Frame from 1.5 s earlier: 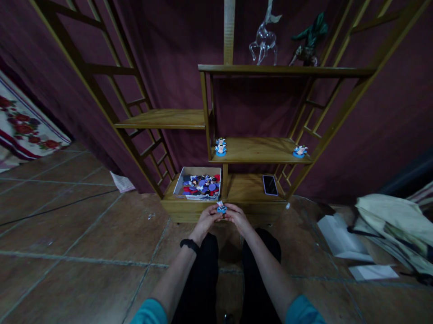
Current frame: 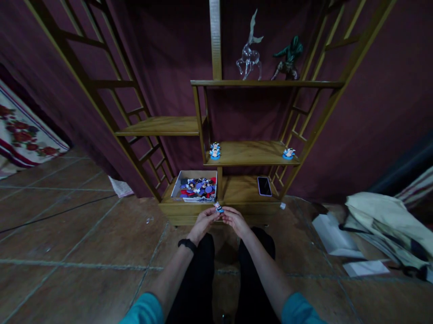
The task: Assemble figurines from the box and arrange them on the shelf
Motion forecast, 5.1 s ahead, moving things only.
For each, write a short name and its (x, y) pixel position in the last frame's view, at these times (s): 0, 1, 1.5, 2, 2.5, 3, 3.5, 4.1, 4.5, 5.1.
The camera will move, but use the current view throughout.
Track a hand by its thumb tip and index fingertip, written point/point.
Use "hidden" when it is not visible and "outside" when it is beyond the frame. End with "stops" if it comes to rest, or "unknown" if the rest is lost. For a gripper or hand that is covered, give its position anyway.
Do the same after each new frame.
small white figurine on a blue base: (219, 209) (244, 208) (251, 205) (253, 201) (253, 197) (254, 193) (251, 194) stops
left hand: (220, 215)/(222, 210) (247, 215)/(247, 208) (258, 212)/(251, 206) (258, 208)/(252, 200) (257, 203)/(253, 196) (258, 198)/(256, 194) (256, 200)/(251, 194) (256, 202)/(254, 195) (258, 201)/(254, 196) (256, 200)/(250, 196)
right hand: (226, 212)/(224, 209) (252, 213)/(252, 209) (259, 211)/(256, 206) (261, 207)/(258, 202) (262, 201)/(259, 196) (261, 198)/(259, 196) (259, 200)/(257, 197) stops

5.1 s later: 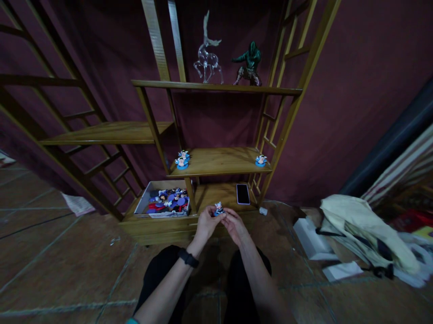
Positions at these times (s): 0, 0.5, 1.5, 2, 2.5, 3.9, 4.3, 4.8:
small white figurine on a blue base: (219, 209) (208, 213) (197, 222) (199, 222) stops
left hand: (225, 216)/(220, 211) (210, 220)/(209, 213) (201, 231)/(200, 223) (201, 230)/(202, 223) (201, 228)/(203, 223) (202, 231)/(203, 222) stops
right hand: (227, 216)/(226, 211) (213, 219)/(214, 214) (200, 231)/(200, 224) (203, 228)/(203, 223) stops

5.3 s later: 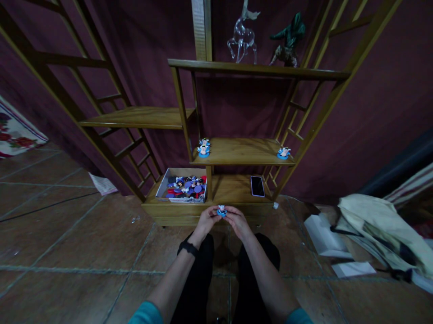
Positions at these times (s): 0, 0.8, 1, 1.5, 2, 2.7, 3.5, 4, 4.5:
left hand: (223, 218)/(221, 209) (223, 216)/(221, 209) (223, 215)/(221, 208) (221, 214)/(221, 207) (221, 213)/(221, 206) (222, 214)/(223, 207) (222, 213)/(222, 206) (221, 213)/(221, 206) (226, 210)/(224, 201)

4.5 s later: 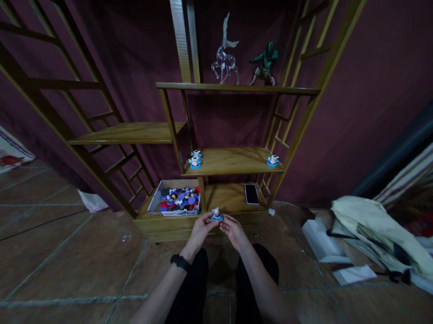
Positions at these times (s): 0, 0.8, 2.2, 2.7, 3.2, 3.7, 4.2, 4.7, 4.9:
small white figurine on a blue base: (216, 215) (265, 149) (267, 156) stops
left hand: (219, 221)/(218, 212) (267, 155)/(266, 150) unknown
right hand: (225, 219)/(223, 216) (236, 211)/(234, 209) (239, 209)/(236, 207) (222, 219)/(221, 219) (199, 227)/(200, 227) (176, 200)/(172, 201) (176, 204)/(174, 201) (179, 206)/(182, 202) (179, 203)/(183, 201)

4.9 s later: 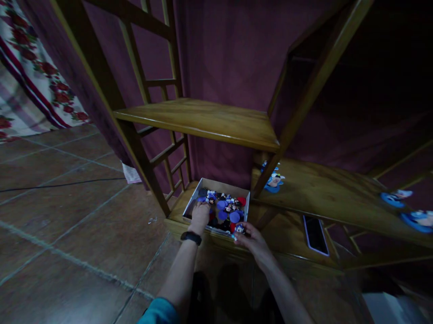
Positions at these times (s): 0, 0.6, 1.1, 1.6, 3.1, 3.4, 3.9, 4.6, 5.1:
small white and purple duck figurine: (239, 231) (247, 229) (249, 247) (267, 254) (264, 249) stops
round purple figurine base: hidden (230, 217) (238, 251) (260, 263) (259, 258) (261, 259) (259, 256) (261, 261) (261, 260)
left hand: (208, 211)/(211, 210) (228, 217)/(227, 216) (238, 249)/(236, 248) (260, 259)/(255, 258) (259, 256)/(254, 253) (259, 256)/(254, 253) (257, 250)/(255, 245) (259, 253)/(256, 250) (259, 252)/(257, 251)
right hand: (236, 233)/(237, 227) (248, 233)/(247, 225) (251, 249)/(251, 239) (268, 259)/(269, 249) (264, 253)/(266, 244) (265, 255)/(265, 243) (269, 254)/(265, 247) (268, 256)/(264, 254) (267, 254)/(263, 243)

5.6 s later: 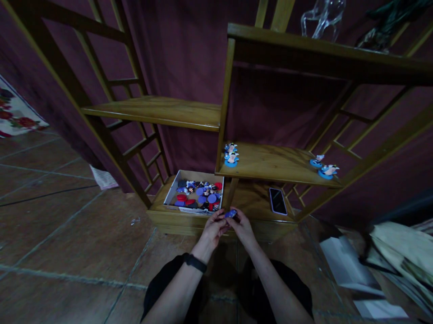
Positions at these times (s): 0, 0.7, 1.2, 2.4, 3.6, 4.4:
small white and purple duck figurine: (232, 213) (227, 212) (226, 212) (232, 243) (231, 244) (228, 242)
round purple figurine base: (228, 215) (227, 219) (227, 219) (233, 254) (230, 252) (229, 247)
left hand: (227, 220)/(224, 211) (225, 216)/(224, 211) (225, 217)/(224, 214) (230, 245)/(231, 242) (226, 245)/(228, 237) (227, 245)/(227, 241)
right hand: (229, 218)/(231, 208) (230, 217)/(229, 210) (230, 221)/(230, 212) (244, 260)/(240, 248) (237, 255)/(235, 245) (240, 251)/(236, 242)

